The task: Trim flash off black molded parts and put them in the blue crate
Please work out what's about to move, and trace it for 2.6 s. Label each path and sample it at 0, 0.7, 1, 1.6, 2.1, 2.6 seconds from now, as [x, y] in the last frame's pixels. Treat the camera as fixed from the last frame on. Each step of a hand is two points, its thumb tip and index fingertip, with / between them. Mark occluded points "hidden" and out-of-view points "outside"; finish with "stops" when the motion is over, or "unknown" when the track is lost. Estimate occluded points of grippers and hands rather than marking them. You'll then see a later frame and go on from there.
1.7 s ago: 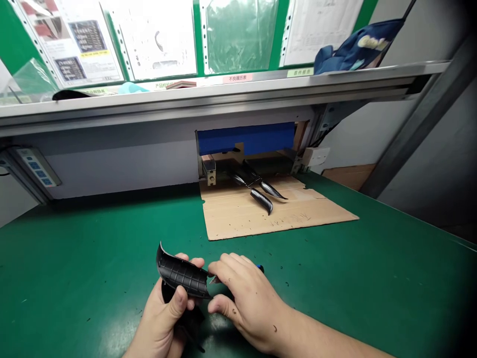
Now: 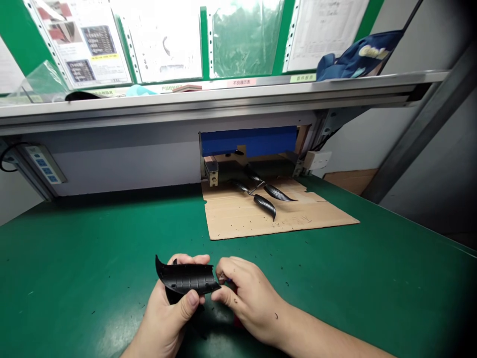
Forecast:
bunch of curved black molded parts: [186, 279] [190, 285] stops
blue utility knife: [226, 281] [223, 280] [231, 285] [249, 297] [251, 291] [258, 259]
left hand: [198, 285]/[192, 262] [198, 298]/[194, 272] [200, 299]/[192, 273] [201, 298]/[195, 271] stops
right hand: [216, 294]/[224, 289] [228, 306]/[217, 292] [225, 307]/[225, 303] [223, 306]/[216, 294] [225, 299]/[217, 289] [216, 314]/[219, 277]

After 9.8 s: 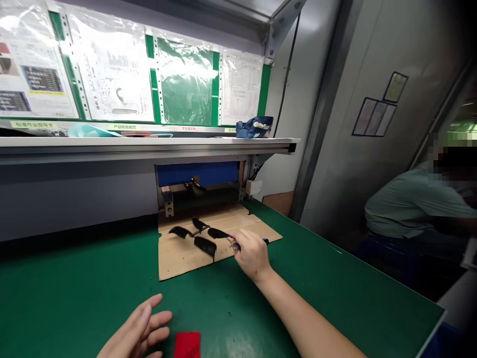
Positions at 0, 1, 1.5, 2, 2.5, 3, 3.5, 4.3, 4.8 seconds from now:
blue utility knife: [253, 243] [209, 278] stops
red sanding pad: [187, 345] [187, 345] [194, 354] [189, 290] [168, 303] [153, 338] [151, 333] [156, 320] [163, 311]
black sprue with molded parts: [199, 235] [96, 347] [86, 357] [99, 350] [124, 337] [127, 350] [124, 342] [124, 341] [121, 348]
left hand: [141, 291]/[158, 294] [114, 301]/[137, 318] [130, 308]/[131, 327] [128, 299]/[137, 323] [139, 307]/outside [149, 316]/outside [149, 319]/[142, 353] [148, 319]/[146, 351] [148, 320]/outside
right hand: [232, 238]/[228, 239] [204, 346]/[174, 331] outside/[170, 349] [188, 302]/[178, 291] [162, 323]/[148, 300] [158, 341]/[141, 322] [160, 340]/[141, 326] [159, 341]/[141, 331] [162, 333]/[145, 326]

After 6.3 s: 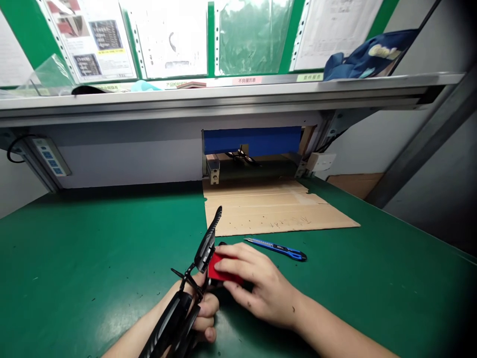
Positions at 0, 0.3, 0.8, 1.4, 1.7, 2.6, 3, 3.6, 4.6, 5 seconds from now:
red sanding pad: [223, 267] [228, 260] [231, 261] [232, 262] [231, 266] [232, 259] [231, 259] [235, 260] [227, 289] [227, 289]
black sprue with molded parts: [190, 281] [190, 281] [190, 283] [189, 288] [191, 289] [189, 287] [188, 288] [186, 286] [213, 319] [220, 332]
left hand: [207, 265]/[211, 301] [207, 264]/[197, 309] [209, 267]/[216, 292] [207, 266]/[227, 278] [210, 270]/[227, 279] [210, 272]/[227, 278] [208, 270]/[226, 276] [207, 269]/[225, 277] [226, 296]/[217, 293] [225, 328]/[203, 344]
right hand: [231, 280]/[215, 267] [231, 278]/[217, 267] [237, 276]/[222, 261] [244, 262]/[228, 260] [243, 267]/[227, 264] [244, 260]/[227, 254] [243, 262]/[227, 254] [244, 263]/[228, 254] [234, 311]/[230, 300] [241, 326]/[245, 325]

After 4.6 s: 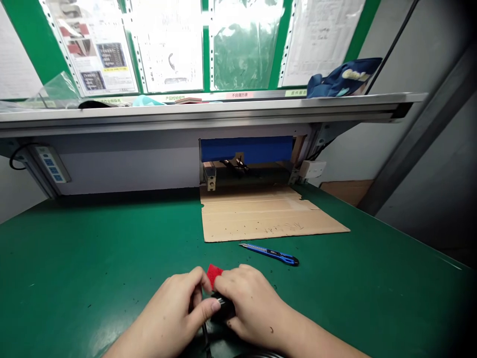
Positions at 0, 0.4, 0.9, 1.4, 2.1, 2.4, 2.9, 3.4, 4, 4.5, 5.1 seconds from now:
black sprue with molded parts: [206, 318] [213, 330] [197, 246] [207, 257] [206, 258] [192, 248] [215, 277] [210, 292] [208, 280] [200, 256] [195, 264]
bunch of curved black molded parts: hidden hidden [253, 245] [235, 261] [242, 270] [235, 265] [250, 255] [235, 278] [232, 278] [233, 274] [234, 278]
left hand: [219, 294]/[211, 293] [217, 325]/[197, 340] [186, 250]/[189, 266] [206, 267]/[199, 283] [196, 258]/[190, 272] [184, 253]/[186, 260] [199, 260]/[195, 279] [199, 269]/[188, 289] [197, 261]/[192, 277] [212, 274]/[207, 280] [201, 265]/[208, 254]
right hand: [228, 312]/[224, 300] [234, 325]/[237, 323] [232, 247]/[236, 246] [223, 268]/[222, 248] [229, 290]/[229, 280] [226, 273]/[221, 258] [238, 255]/[235, 239] [244, 269]/[229, 262] [248, 269]/[241, 270] [217, 291]/[217, 268] [220, 305]/[207, 280]

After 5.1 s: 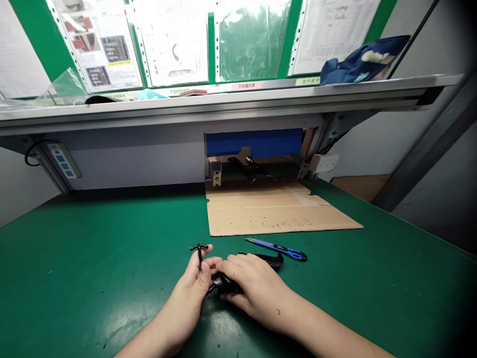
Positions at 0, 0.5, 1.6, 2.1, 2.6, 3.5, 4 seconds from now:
blue utility knife: [279, 250] [279, 250] [279, 250] [279, 250] [279, 250] [264, 232] hidden
black sprue with molded parts: [200, 259] [202, 251] [175, 248] [46, 266] hidden hidden hidden
bunch of curved black molded parts: [240, 273] [239, 274] hidden hidden [228, 274] [189, 283] [198, 299]
single curved black molded part: hidden hidden hidden hidden hidden [257, 265] [237, 260]
left hand: [207, 259]/[213, 249] [212, 261]/[217, 257] [185, 238]/[184, 234] [68, 248]/[81, 247] [218, 289]/[215, 265] [188, 253]/[188, 243] [203, 269]/[213, 283]

